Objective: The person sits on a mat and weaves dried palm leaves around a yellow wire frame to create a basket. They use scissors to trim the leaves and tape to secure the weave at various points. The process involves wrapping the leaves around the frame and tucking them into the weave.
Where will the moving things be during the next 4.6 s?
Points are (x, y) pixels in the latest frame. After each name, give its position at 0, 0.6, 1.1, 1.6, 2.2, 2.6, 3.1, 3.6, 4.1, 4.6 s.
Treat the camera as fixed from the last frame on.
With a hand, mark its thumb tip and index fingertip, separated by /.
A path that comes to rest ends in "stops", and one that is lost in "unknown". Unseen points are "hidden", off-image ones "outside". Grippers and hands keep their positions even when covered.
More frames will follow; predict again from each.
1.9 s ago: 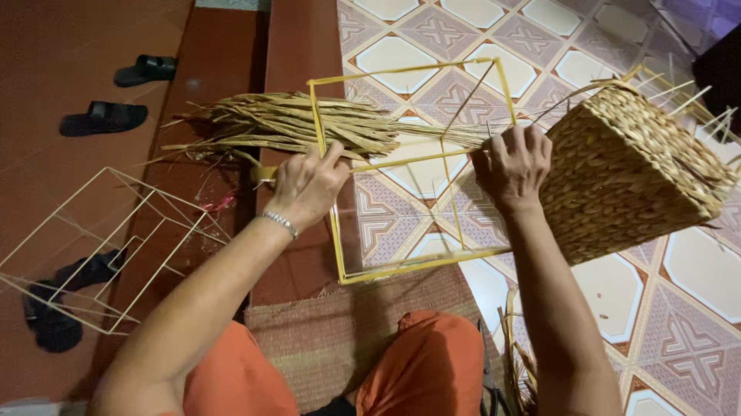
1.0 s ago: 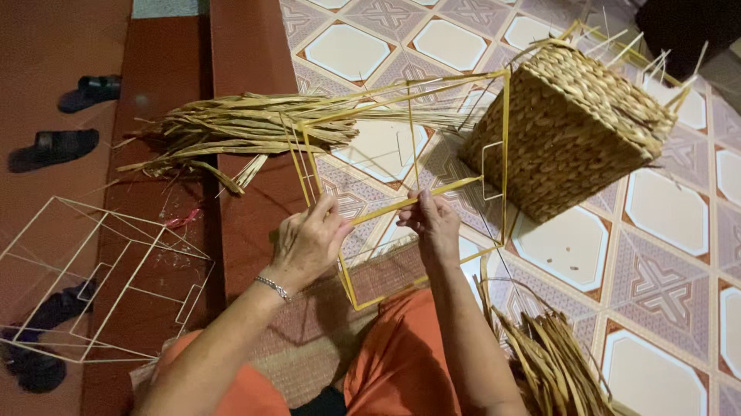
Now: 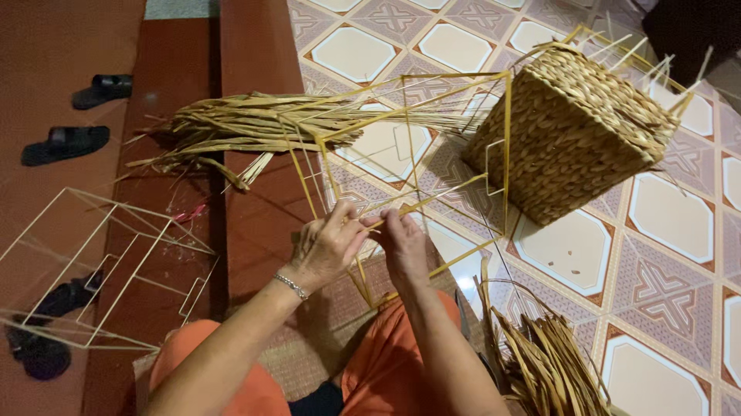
yellow wire frame: (403, 187) (408, 187) (407, 184) (416, 181) (425, 189) (431, 190) (430, 191) (434, 198) stops
roll of yellow tape: hidden (329, 239) (339, 248) (363, 271) (370, 284) (373, 282) (361, 290) (361, 290) (344, 285) (346, 288)
black scissors: (470, 344) (470, 344) (470, 344) (470, 344) (470, 344) (475, 350) (486, 360) (489, 394) (394, 395) (361, 363)
left hand: (364, 233)/(359, 226) (344, 237)/(341, 224) (350, 232)/(352, 221) (371, 255)/(369, 246) (388, 283)/(384, 272) (386, 281)/(389, 264) (382, 286)/(379, 279) (378, 286)/(378, 286) (360, 279)/(358, 274) (364, 284)/(361, 280)
right hand: (396, 211)/(384, 215) (393, 211)/(381, 217) (392, 211)/(382, 210) (390, 243)/(391, 244) (468, 323)/(470, 320) (479, 373)/(490, 357) (488, 364)/(496, 355) (518, 405)/(491, 385) (441, 407)/(415, 367) (409, 373)/(399, 329)

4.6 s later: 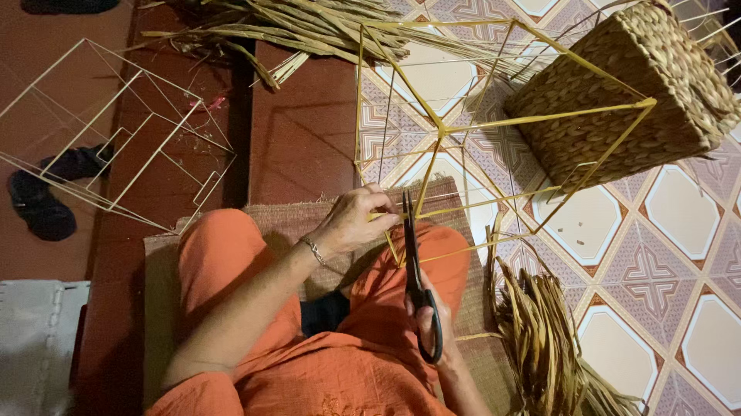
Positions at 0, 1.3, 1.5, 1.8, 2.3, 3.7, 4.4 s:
yellow wire frame: (484, 139) (473, 132) (445, 98) (422, 82) (386, 84) (390, 105) (391, 92)
roll of yellow tape: (373, 217) (392, 258) (365, 218) (333, 175) (311, 117) (361, 96) hidden
black scissors: (419, 289) (478, 334) (477, 339) (509, 307) stops
left hand: (393, 217)/(390, 212) (411, 230)/(409, 231) (380, 177)/(380, 180) (347, 129)/(345, 133) (316, 67)/(314, 72) (371, 43)/(381, 45) (419, 111)/(432, 105)
right hand: (427, 308)/(414, 267) (452, 351)/(477, 331) (471, 328)/(492, 344) (475, 221)/(499, 203) (454, 156)/(451, 156) (487, 100)/(484, 85) (438, 109)/(445, 96)

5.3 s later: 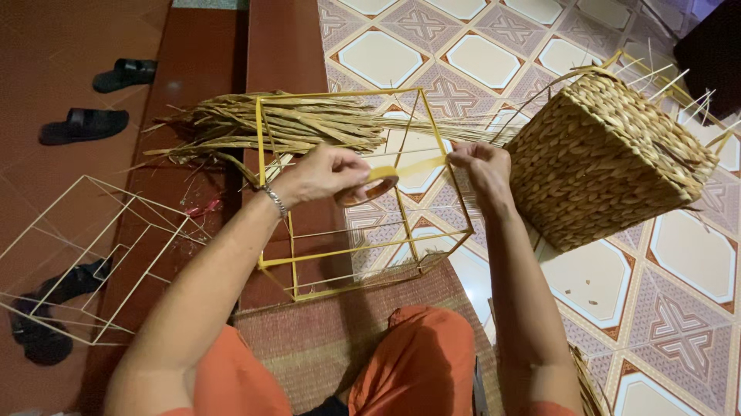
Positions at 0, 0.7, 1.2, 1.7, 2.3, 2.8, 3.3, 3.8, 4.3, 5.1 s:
roll of yellow tape: (368, 185) (364, 163) (294, 152) (242, 184) (225, 172) (211, 162) hidden hidden hidden (247, 205)
left hand: (365, 176)/(369, 178) (366, 146)/(365, 154) (307, 117)/(303, 127) (277, 170)/(246, 157) (282, 173)/(282, 168) (268, 163)/(271, 153) (290, 179)/(283, 175) (286, 169)/(280, 168) (282, 169)/(273, 165) (289, 168)/(281, 173)
right hand: (457, 157)/(458, 154) (444, 145)/(453, 143) (451, 148)/(467, 138) (453, 150)/(464, 144) (444, 159)/(444, 152) (437, 146)/(435, 137) (352, 164)/(351, 167) (397, 167)/(391, 164) (435, 157)/(452, 153) (415, 165)/(423, 155)

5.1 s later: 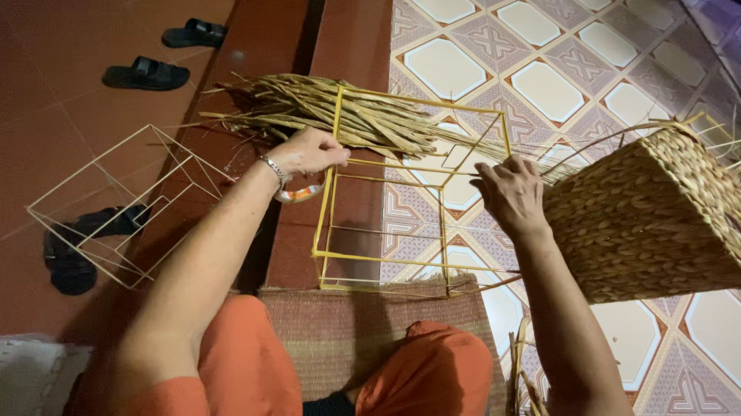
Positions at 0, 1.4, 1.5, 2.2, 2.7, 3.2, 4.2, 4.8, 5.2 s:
yellow wire frame: (417, 196) (417, 189) (416, 190) (386, 177) (403, 219) (409, 230) (429, 229) (417, 228) (418, 225)
roll of yellow tape: (299, 188) (310, 171) (310, 174) (399, 117) (471, 196) (418, 207) hidden (273, 178) (275, 173)
left hand: (347, 160)/(337, 163) (296, 158)/(302, 173) (301, 160)/(307, 175) (365, 89)/(392, 104) (487, 172)/(492, 163) (445, 184)/(432, 192) (338, 188)/(310, 176) (339, 192)/(332, 184) (335, 186)/(332, 188)
right hand: (473, 182)/(482, 174) (334, 149)/(342, 151) (335, 150)/(343, 153) (484, 93)/(475, 105) (512, 190)/(500, 189) (508, 209)/(520, 203) (519, 208)/(527, 205) (491, 214)/(501, 212) (495, 217)/(490, 209)

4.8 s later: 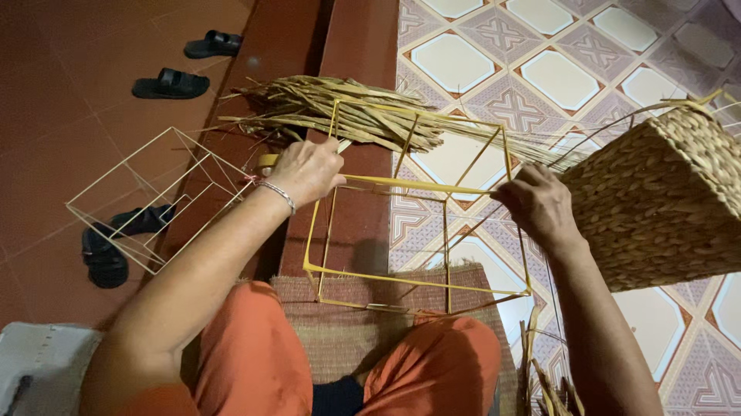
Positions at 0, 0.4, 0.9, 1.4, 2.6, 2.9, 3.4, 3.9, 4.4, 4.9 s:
yellow wire frame: (417, 210) (418, 207) (420, 207) (416, 204) (417, 208) (418, 199) (429, 190) (387, 175) (398, 198) (396, 204)
roll of yellow tape: (273, 164) (276, 160) (277, 165) hidden (297, 184) (301, 179) (310, 181) (414, 159) (442, 172) (369, 154)
left hand: (338, 177)/(331, 169) (334, 172)/(332, 173) (345, 180)/(332, 170) (342, 178)/(329, 168) (324, 184)/(322, 129) (284, 183)/(292, 185) (311, 165)/(301, 186) (383, 117)/(401, 154) (448, 148)/(447, 159) (398, 129)/(377, 141)
right hand: (493, 194)/(503, 192) (497, 197)/(492, 189) (374, 179)/(386, 183) (456, 193)/(454, 193) (378, 179)/(374, 166) (334, 173)/(335, 172) (365, 141)/(368, 146) (495, 155)/(492, 159) (498, 195)/(492, 202) (496, 195)/(497, 206)

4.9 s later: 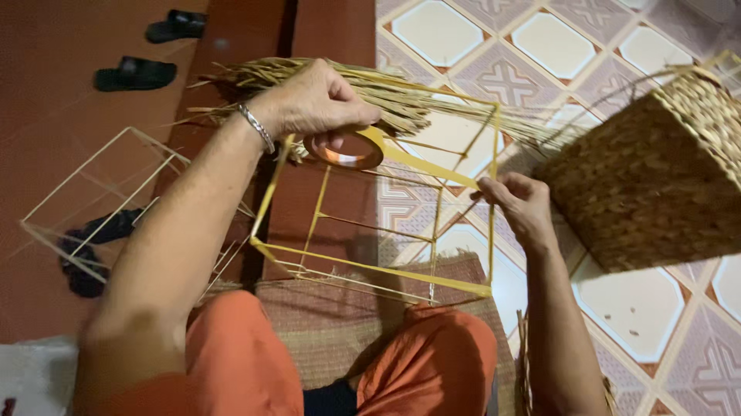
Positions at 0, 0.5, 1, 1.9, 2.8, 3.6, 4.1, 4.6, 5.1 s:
yellow wire frame: (382, 194) (397, 187) (393, 181) (398, 171) (409, 176) (410, 177) (406, 176) (400, 175) (404, 168)
roll of yellow tape: (345, 146) (263, 145) (253, 140) (233, 131) hidden (255, 159) (306, 180) (307, 176) (294, 191)
left hand: (375, 117)/(354, 131) (303, 138)/(267, 122) (304, 132)/(307, 122) (317, 155)/(298, 150) (331, 166)/(319, 161) (335, 167)/(329, 161) (326, 157)/(319, 154) (296, 159)/(292, 116) (311, 158)/(299, 157)
right hand: (486, 180)/(487, 191) (496, 178)/(496, 189) (492, 171)/(505, 166) (496, 154)/(507, 160) (400, 146)/(399, 149) (574, 295)/(573, 295) (477, 410)/(488, 402) (503, 405)/(521, 393) (482, 367)/(503, 341)

